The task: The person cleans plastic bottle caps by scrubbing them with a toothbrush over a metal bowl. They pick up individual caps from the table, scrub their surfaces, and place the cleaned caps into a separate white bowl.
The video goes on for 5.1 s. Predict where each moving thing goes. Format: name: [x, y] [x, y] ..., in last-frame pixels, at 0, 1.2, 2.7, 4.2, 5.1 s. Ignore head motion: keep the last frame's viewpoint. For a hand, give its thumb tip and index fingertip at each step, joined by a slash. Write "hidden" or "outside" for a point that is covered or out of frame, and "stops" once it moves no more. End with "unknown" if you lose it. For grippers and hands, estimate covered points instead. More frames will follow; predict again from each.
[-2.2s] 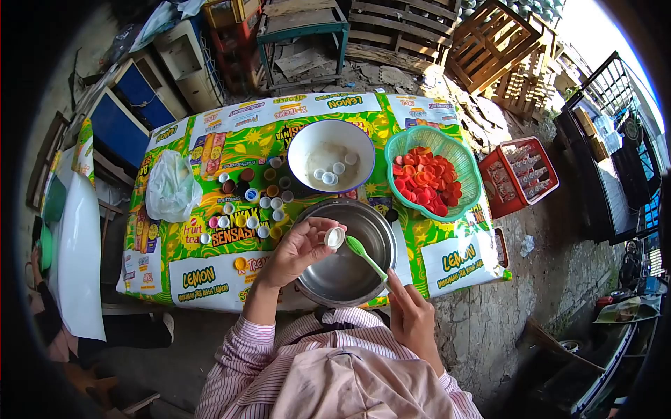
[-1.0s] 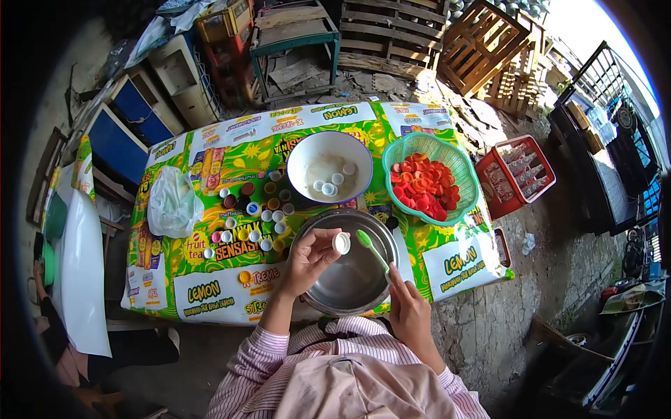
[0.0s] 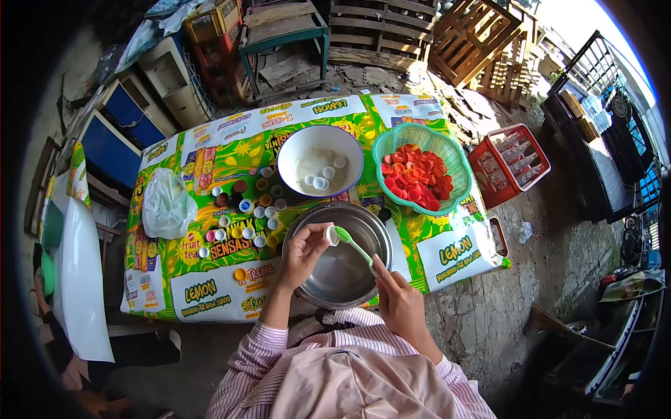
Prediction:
green toothbrush: [359, 249] [351, 248] [337, 254] [348, 246] [348, 261]
left hand: [328, 243]/[331, 227] [330, 243]/[331, 219] [303, 228]/[334, 229] [309, 224]/[340, 226] [334, 229]/[325, 260]
right hand: [377, 284]/[376, 255] [371, 283]/[367, 256] [355, 291]/[351, 260] [366, 286]/[365, 256] [388, 289]/[368, 259]

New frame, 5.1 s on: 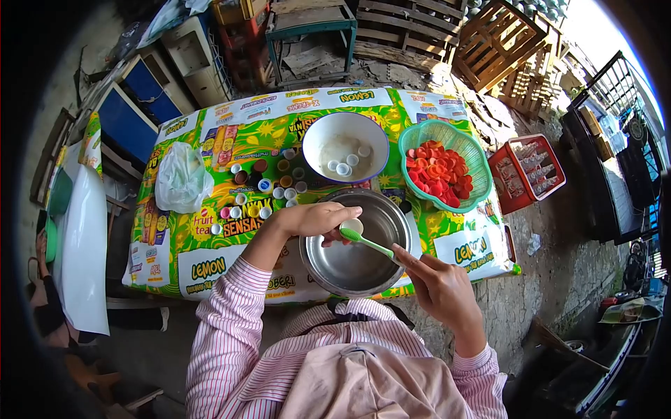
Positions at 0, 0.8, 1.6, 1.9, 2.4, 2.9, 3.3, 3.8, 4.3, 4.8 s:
green toothbrush: [373, 245] [387, 232] [395, 226] [390, 225] [385, 225] [386, 223] [401, 225] [381, 224] [377, 226] [376, 231]
white bottle cap: [352, 227] [353, 220] [360, 210] [360, 210] [359, 204] [360, 201] [356, 201] [360, 204] stops
left hand: [362, 211]/[348, 243] [363, 200]/[345, 229] [354, 193]/[361, 214] [355, 197]/[364, 215] [349, 199]/[361, 204] [354, 204]/[361, 192] [348, 210]/[350, 188] [362, 219]/[358, 192] [364, 217]/[357, 196] [361, 222]/[357, 197]
right hand: [411, 278]/[395, 244] [419, 271]/[407, 236] [404, 267]/[406, 239] [409, 263]/[405, 235] [400, 264]/[400, 235] [401, 268]/[401, 241] [413, 271]/[419, 239] [389, 267]/[396, 235] [390, 268]/[396, 236] [394, 273]/[396, 239]

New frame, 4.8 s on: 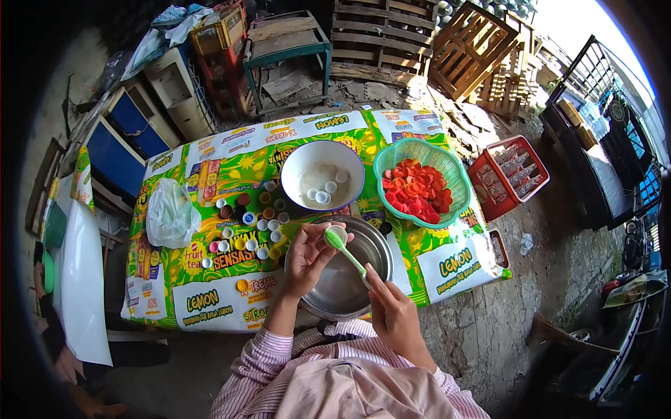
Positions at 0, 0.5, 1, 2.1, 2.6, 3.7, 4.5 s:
green toothbrush: [350, 258] [356, 254] [363, 253] [371, 274] [375, 272] [384, 267] [393, 278]
white bottle cap: [337, 237] [333, 235] [334, 235] [332, 266] [311, 178] stops
white bottle cap: [262, 252] [262, 252] [262, 252] [262, 252] hidden [299, 257] [336, 264]
left hand: [335, 251]/[329, 228] [342, 251]/[324, 230] [332, 251]/[325, 227] [331, 276]/[334, 258] [282, 186]/[268, 164] [303, 265]/[297, 245] [334, 274]/[339, 256]
right hand: [372, 295]/[369, 264] [368, 296]/[373, 264] [371, 304]/[370, 269] [387, 305]/[386, 283] [391, 297]/[388, 276] [393, 292]/[396, 271] [400, 303]/[405, 283]

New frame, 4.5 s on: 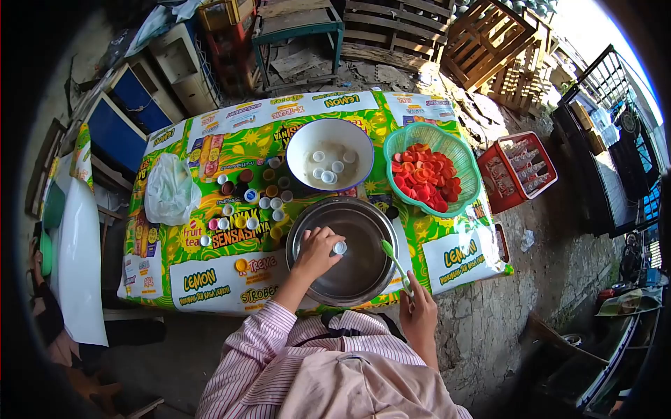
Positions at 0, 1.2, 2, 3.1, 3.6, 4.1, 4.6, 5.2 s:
green toothbrush: [398, 266] [386, 262] [381, 261] [360, 256] [367, 247] [362, 255] [373, 243] [359, 254]
white bottle cap: [340, 247] [343, 245] [344, 239] [348, 234] [346, 241] [347, 240] [336, 238] [342, 246]
left hand: [337, 257]/[343, 240] [337, 252]/[343, 240] [341, 246]/[347, 230] [342, 241]/[348, 224] [345, 250]/[333, 212] [343, 251]/[335, 213] [332, 237]/[338, 226] [338, 243]/[339, 235]
right hand: [404, 293]/[411, 273] [396, 292]/[401, 271] [395, 292]/[397, 271] [378, 290]/[375, 262] [384, 282]/[381, 255] [382, 287]/[377, 260] [384, 279]/[384, 251] [373, 288]/[372, 262]

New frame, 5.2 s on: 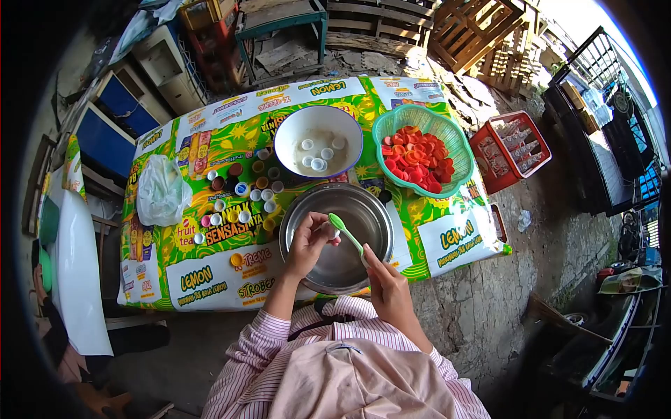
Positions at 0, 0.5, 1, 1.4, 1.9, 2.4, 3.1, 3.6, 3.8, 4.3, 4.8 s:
green toothbrush: [352, 239] [352, 241] [358, 239] [355, 243] [360, 242] [370, 241] [359, 246] [361, 243] [375, 235] [377, 244] [378, 241]
white bottle cap: [334, 233] [327, 222] [328, 228] [330, 229] [336, 226] [340, 228] [335, 225] [336, 225] [334, 225] [344, 239] [317, 159]
left hand: [330, 229]/[331, 222] [324, 232]/[322, 215] [326, 232]/[324, 214] [330, 232]/[327, 214] [335, 230]/[335, 217] [346, 241]/[335, 223] [338, 235]/[333, 217] [338, 235]/[336, 219] [339, 237]/[335, 219] [348, 252]/[340, 238] [319, 167]/[315, 152]
right hand: [369, 273]/[366, 246] [371, 278]/[364, 252] [373, 277]/[368, 250] [373, 278]/[368, 252] [375, 278]/[372, 252] [380, 277]/[382, 250] [378, 276]/[372, 252] [380, 276]/[373, 250] [394, 267]/[389, 243] [394, 274]/[393, 250] [395, 272]/[394, 249]

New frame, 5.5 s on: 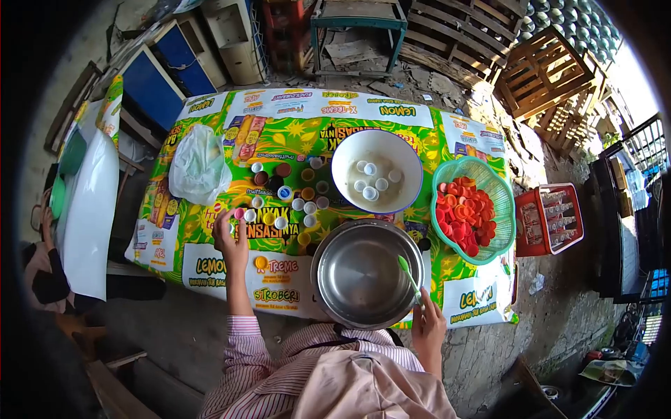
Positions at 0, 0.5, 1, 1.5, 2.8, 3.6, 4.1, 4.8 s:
green toothbrush: [412, 281] [397, 284] [406, 292] [423, 299] [386, 293] [403, 289] [396, 291] [401, 284]
white bottle cap: [232, 222] [232, 222] [235, 230] [378, 271] [371, 276] stops
left hand: [241, 221]/[234, 210] [235, 236]/[216, 225] [243, 236]/[232, 226] [374, 281]/[380, 270] [370, 284]/[351, 242] [375, 284]/[339, 242] [373, 284]/[332, 243] [373, 283]/[338, 239]
right hand: [418, 308]/[424, 289] [404, 310]/[408, 290] [405, 319]/[414, 302] [420, 325]/[432, 310] [402, 317]/[398, 298] [414, 320]/[416, 299] [407, 319]/[405, 298] [413, 313]/[413, 294]

